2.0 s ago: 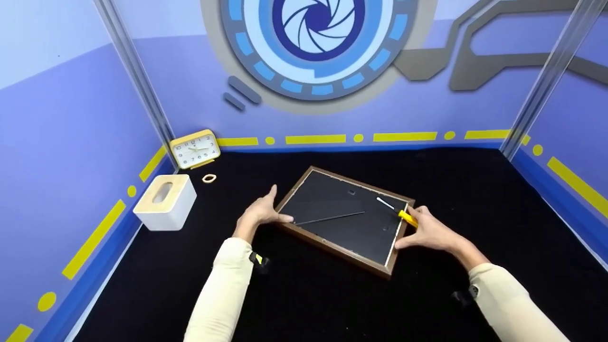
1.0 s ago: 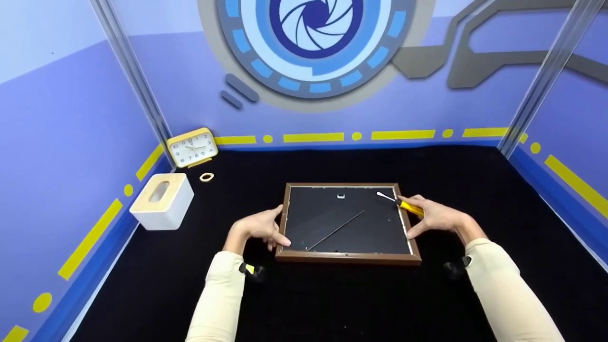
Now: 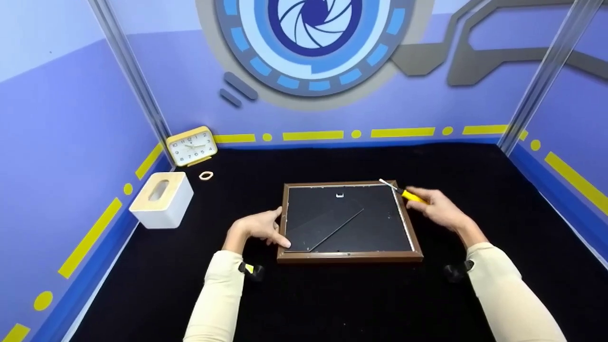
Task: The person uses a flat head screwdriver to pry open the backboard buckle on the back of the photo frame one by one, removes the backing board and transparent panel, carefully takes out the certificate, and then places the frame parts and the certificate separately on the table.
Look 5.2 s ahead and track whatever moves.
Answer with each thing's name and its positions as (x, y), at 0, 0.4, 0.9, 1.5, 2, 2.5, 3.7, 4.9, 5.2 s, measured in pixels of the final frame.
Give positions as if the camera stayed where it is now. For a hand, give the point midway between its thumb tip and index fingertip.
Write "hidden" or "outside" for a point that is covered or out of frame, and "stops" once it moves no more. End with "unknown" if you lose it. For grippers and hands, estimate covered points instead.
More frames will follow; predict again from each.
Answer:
yellow flat head screwdriver: (404, 193) (404, 178) (401, 172) (394, 175) (380, 179) (349, 190) (314, 206) stops
right hand: (408, 200) (411, 186) (406, 179) (400, 181) (386, 184) (355, 194) (321, 211) stops

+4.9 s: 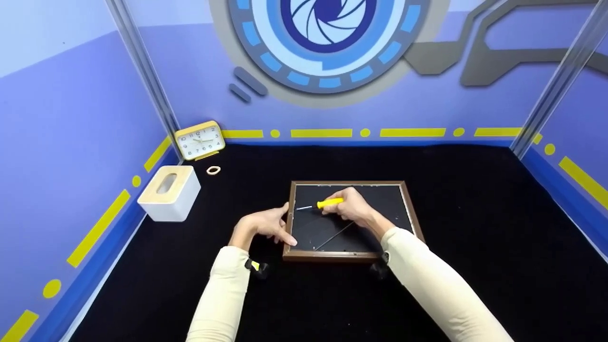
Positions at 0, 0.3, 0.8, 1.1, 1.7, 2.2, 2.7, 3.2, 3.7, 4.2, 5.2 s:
yellow flat head screwdriver: (319, 205) (317, 205) (318, 204) (317, 200) (303, 193) (296, 194) (293, 194) (309, 197) (337, 202) (391, 195) (414, 215)
left hand: (296, 223) (297, 223) (297, 223) (296, 223) (296, 223) (297, 223) (297, 223) (296, 223) (296, 223) (295, 223) (295, 240)
right hand: (325, 211) (325, 211) (325, 211) (322, 206) (309, 197) (303, 196) (299, 194) (318, 201) (346, 208) (396, 208) (418, 234)

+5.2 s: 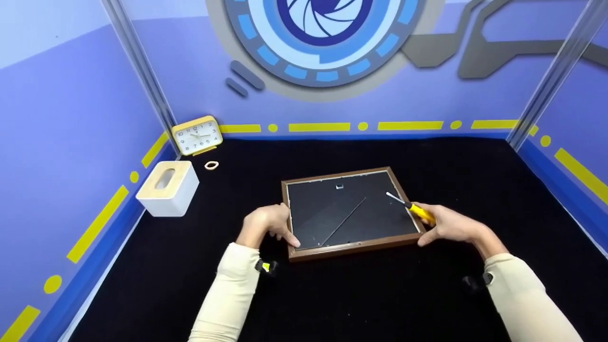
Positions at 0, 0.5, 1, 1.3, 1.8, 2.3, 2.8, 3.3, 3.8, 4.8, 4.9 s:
brown wooden photo frame: (349, 211) (349, 210) (346, 215) (346, 219) (348, 221) (349, 227) (355, 225) stops
yellow flat head screwdriver: (411, 207) (407, 218) (410, 218) (406, 222) (386, 226) (389, 209) (388, 196) (387, 193) (389, 195) (400, 184) (395, 181)
black backing board with stand: (349, 209) (349, 208) (346, 213) (346, 218) (348, 220) (349, 226) (355, 223) stops
left hand: (294, 233) (298, 193) (296, 199) (291, 197) (301, 201) (303, 214) (313, 225) (314, 230) stops
right hand: (415, 226) (409, 233) (413, 228) (410, 231) (396, 243) (398, 226) (396, 210) (395, 207) (396, 209) (408, 196) (405, 193)

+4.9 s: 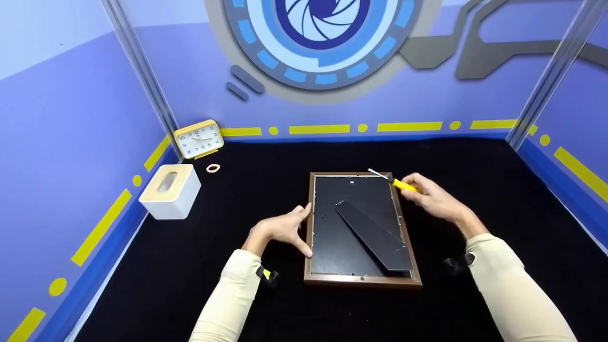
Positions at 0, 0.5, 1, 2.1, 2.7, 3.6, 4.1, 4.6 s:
yellow flat head screwdriver: (394, 181) (366, 184) (342, 187) (342, 211) stops
right hand: (404, 193) (375, 192) (350, 195) (353, 218) stops

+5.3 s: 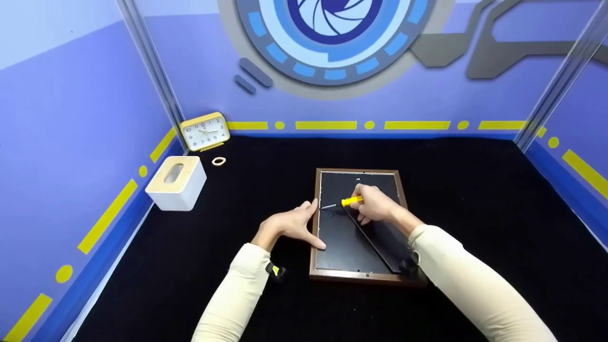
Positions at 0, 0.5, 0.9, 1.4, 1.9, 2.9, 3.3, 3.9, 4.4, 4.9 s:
yellow flat head screwdriver: (342, 202) (336, 197) (319, 197) (317, 200) (341, 199) (417, 179) (450, 184) (467, 204) (463, 207) (463, 209)
right hand: (355, 208) (348, 201) (328, 196) (327, 196) (356, 199) (427, 187) (457, 192) (473, 210) (472, 214) (472, 216)

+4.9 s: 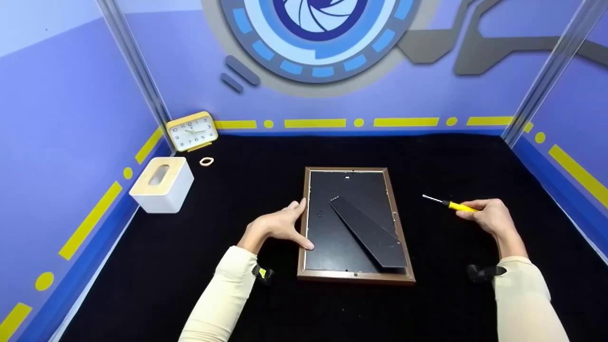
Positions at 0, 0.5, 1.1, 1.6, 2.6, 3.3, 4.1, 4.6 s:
right hand: (460, 212) (462, 210) (428, 193) (382, 213) (370, 232) (362, 228) stops

